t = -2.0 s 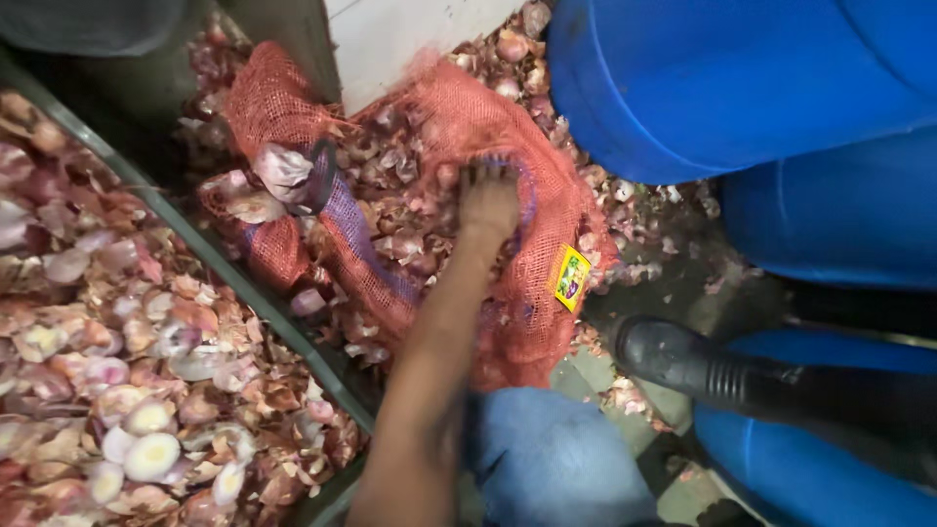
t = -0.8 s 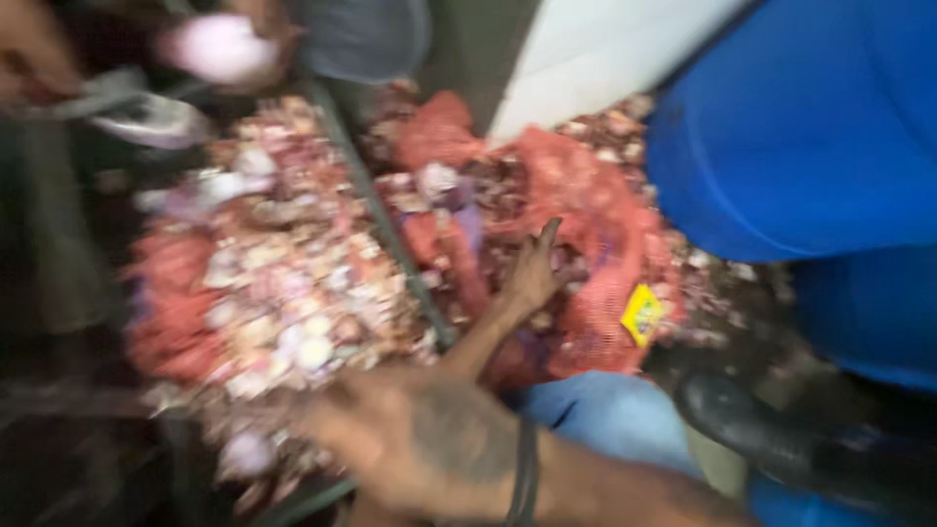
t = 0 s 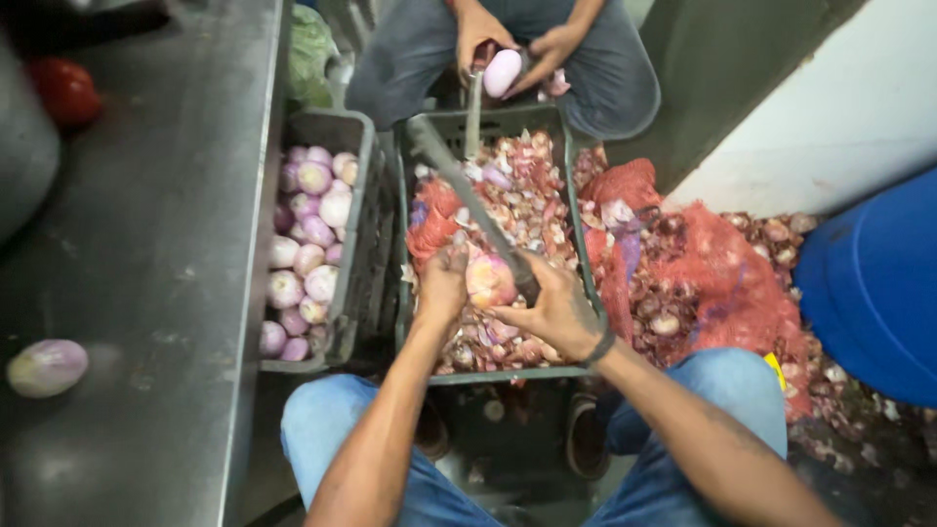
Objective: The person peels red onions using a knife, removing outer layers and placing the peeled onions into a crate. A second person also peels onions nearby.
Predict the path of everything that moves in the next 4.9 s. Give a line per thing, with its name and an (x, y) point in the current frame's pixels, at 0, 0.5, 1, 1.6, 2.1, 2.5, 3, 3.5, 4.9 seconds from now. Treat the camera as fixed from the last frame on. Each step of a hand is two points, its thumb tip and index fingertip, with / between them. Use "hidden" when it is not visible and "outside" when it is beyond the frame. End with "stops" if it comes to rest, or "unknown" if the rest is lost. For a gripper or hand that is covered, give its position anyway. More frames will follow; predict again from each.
long steel knife: (480, 217) (494, 188) (541, 160) (497, 200) (509, 258) (509, 261) (501, 285) (495, 299) (521, 223)
large red onion: (488, 280) (498, 268) (508, 279) (499, 257) (464, 264) (469, 271) (451, 260) (456, 248) (465, 257)
left hand: (463, 249)/(464, 244) (471, 238)/(501, 231) (498, 252)/(522, 243) (490, 245)/(497, 237) (437, 227)/(483, 245) (441, 231)/(483, 245) (416, 221)/(457, 240) (420, 221)/(470, 224) (433, 226)/(472, 225)
right hand: (492, 315)/(505, 258) (505, 293)/(508, 252) (542, 249)/(545, 242) (504, 281)/(523, 264) (523, 306)/(519, 306) (525, 313)/(520, 320) (516, 339)/(517, 350) (507, 342)/(510, 357) (536, 291)/(539, 277)

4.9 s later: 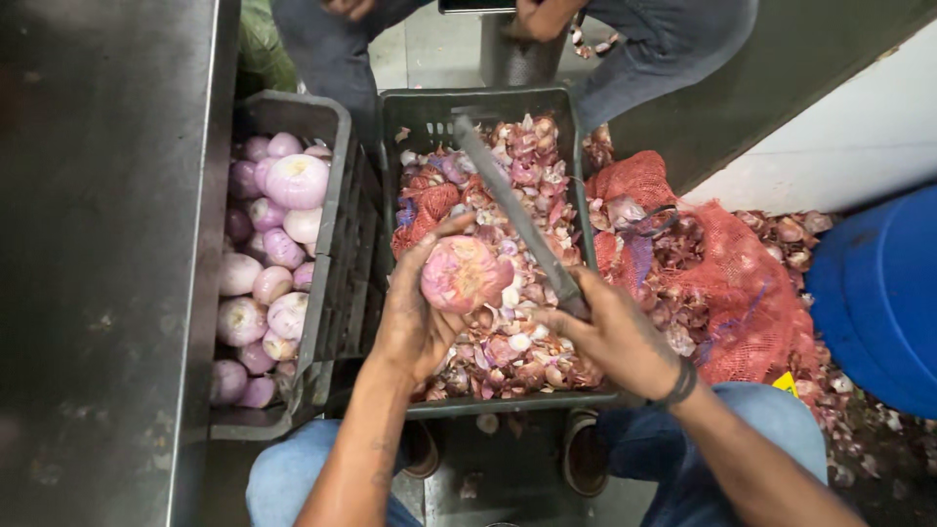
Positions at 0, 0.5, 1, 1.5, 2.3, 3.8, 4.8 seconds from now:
long steel knife: (527, 231) (518, 275) (502, 326) (495, 290) (536, 210) (518, 234) (545, 236)
large red onion: (461, 275) (472, 297) (455, 284) (485, 278) (496, 296) (473, 278) (467, 267)
left hand: (423, 238)/(470, 235) (434, 247)/(484, 262) (414, 256)/(463, 258) (445, 256)/(473, 253) (520, 317)/(507, 274) (455, 257)/(470, 242) (421, 237)/(490, 247)
right hand: (544, 313)/(546, 294) (537, 340)/(532, 351) (512, 374)/(513, 389) (516, 352)/(515, 362) (539, 290)/(548, 285) (545, 293)/(548, 269) (549, 306)/(537, 305)

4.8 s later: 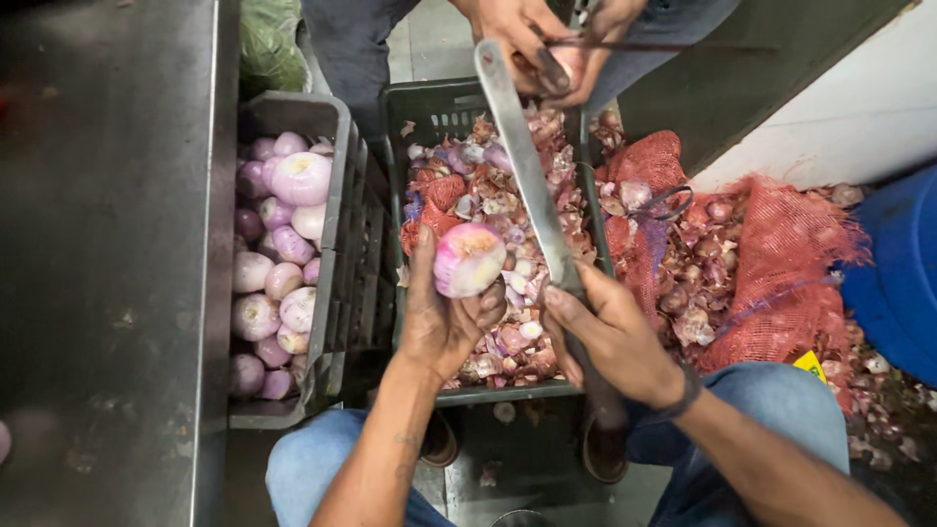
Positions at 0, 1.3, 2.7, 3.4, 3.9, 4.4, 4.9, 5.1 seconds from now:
long steel knife: (545, 227) (502, 298) hidden hidden (455, 276) (562, 249) (533, 284) (527, 295)
large red onion: (468, 261) (486, 261) hidden hidden hidden (296, 243) stops
small pale-skinned red onion: hidden hidden hidden hidden (657, 299) (481, 287) (478, 271) (481, 264)
left hand: (421, 233)/(491, 240) (447, 237)/(496, 240) (337, 263)/(310, 226) (701, 331)/(695, 320) (678, 296)/(661, 291) (443, 235)/(503, 263) (451, 226)/(489, 240) (449, 220)/(484, 235)
right hand: (551, 297)/(540, 296) (526, 349)/(520, 371) (529, 315)/(538, 302) (500, 357)/(504, 338) (509, 343)/(511, 342) (566, 301)/(562, 305) (552, 339)/(544, 354) (543, 344)/(547, 364)

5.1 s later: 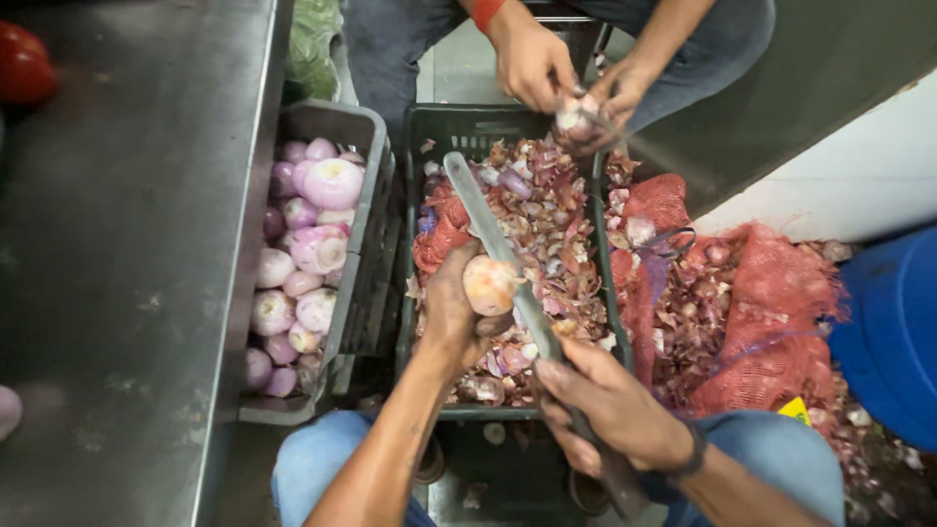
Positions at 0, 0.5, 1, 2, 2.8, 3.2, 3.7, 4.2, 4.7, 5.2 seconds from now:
long steel knife: (533, 319) (525, 291) (534, 241) (530, 320) (531, 236) (509, 236) (497, 243) (491, 240) (524, 216) (537, 232)
small pale-skinned red onion: (490, 285) (502, 249) (484, 271) (473, 288) (478, 250) (503, 263) (521, 295) (510, 285) (506, 282) (504, 275)
left hand: (464, 241)/(496, 259) (479, 229)/(501, 236) (481, 238)/(489, 239) (455, 249)/(493, 265) (461, 247)/(473, 213) (498, 282)/(513, 243) (540, 326)/(525, 269) (517, 299)/(527, 267) (499, 290)/(520, 268) (515, 313)/(511, 251)
right hand: (546, 367)/(547, 387) (537, 342)/(534, 349) (549, 318)/(556, 308) (543, 376)/(535, 385) (555, 314)/(565, 309) (555, 330)/(561, 317) (558, 333)/(570, 314) (558, 320)/(571, 292) (565, 305)/(577, 290) (578, 300)/(592, 292)

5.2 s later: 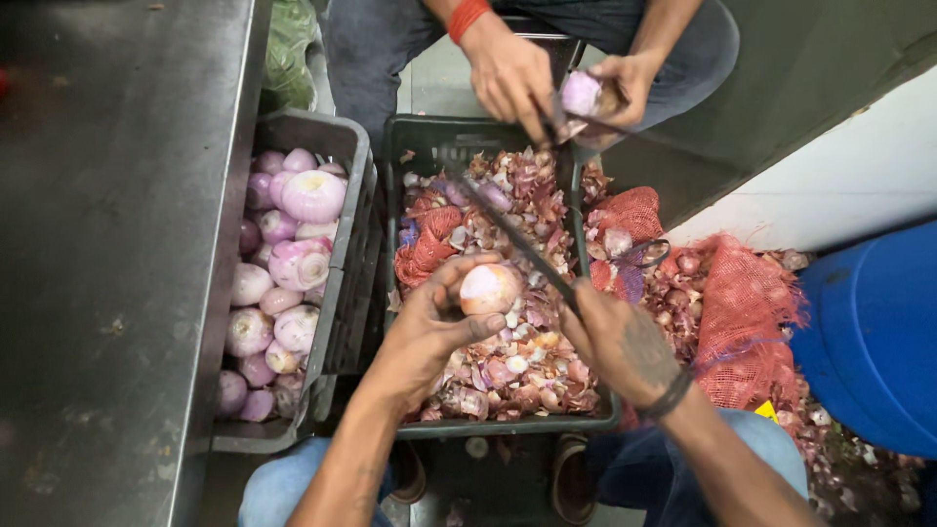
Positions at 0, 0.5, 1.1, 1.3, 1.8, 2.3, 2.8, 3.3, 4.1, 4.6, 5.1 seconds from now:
long steel knife: (520, 246) (521, 234) (536, 213) (543, 215) (513, 233) (522, 236) (529, 218) (550, 203) (528, 230) (516, 237) (560, 196)
small pale-skinned red onion: (489, 290) (492, 291) (519, 302) (508, 285) (511, 286) (507, 289) (508, 299) (511, 299) (506, 302) (501, 311) (499, 308)
left hand: (502, 328)/(496, 266) (504, 335)/(503, 264) (492, 285)/(526, 283) (481, 277)/(518, 271) (534, 309)/(527, 266) (504, 294)/(516, 271) (502, 299)/(517, 277) (507, 298)/(524, 285) (500, 306)/(517, 270) (509, 323)/(509, 277) (501, 324)/(510, 277)
right hand: (561, 313)/(574, 305) (545, 314)/(550, 298) (544, 326)/(540, 281) (547, 321)/(557, 291) (543, 333)/(557, 310) (549, 321)/(557, 317) (542, 321)/(549, 288) (549, 315)/(551, 306) (551, 302)/(563, 271) (552, 303)/(560, 304) (555, 288)/(564, 292)

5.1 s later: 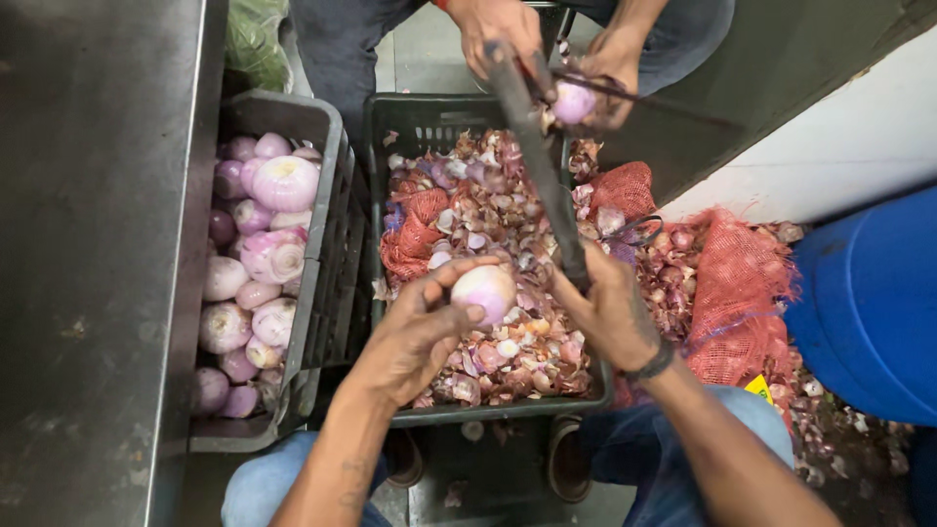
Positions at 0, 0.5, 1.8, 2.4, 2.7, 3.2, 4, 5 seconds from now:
long steel knife: (545, 176) (481, 215) (477, 233) (494, 205) (494, 225) (474, 222) (467, 224) (511, 193)
small pale-skinned red onion: (483, 294) (488, 287) (477, 277) (470, 272) (474, 279) (469, 277) (480, 272) (489, 282)
left hand: (484, 310)/(494, 262) (484, 298)/(496, 265) (477, 289)/(483, 257) (484, 293)/(460, 245) (488, 304)/(472, 249) (495, 309)/(463, 256) (460, 273)/(486, 268) (475, 278)/(498, 274)
right hand: (541, 271)/(551, 275) (531, 290)/(541, 287) (521, 312)/(527, 290) (527, 297)/(533, 286) (532, 294)/(543, 289) (526, 291)/(536, 288) (530, 310)/(534, 308) (526, 303)/(536, 279)

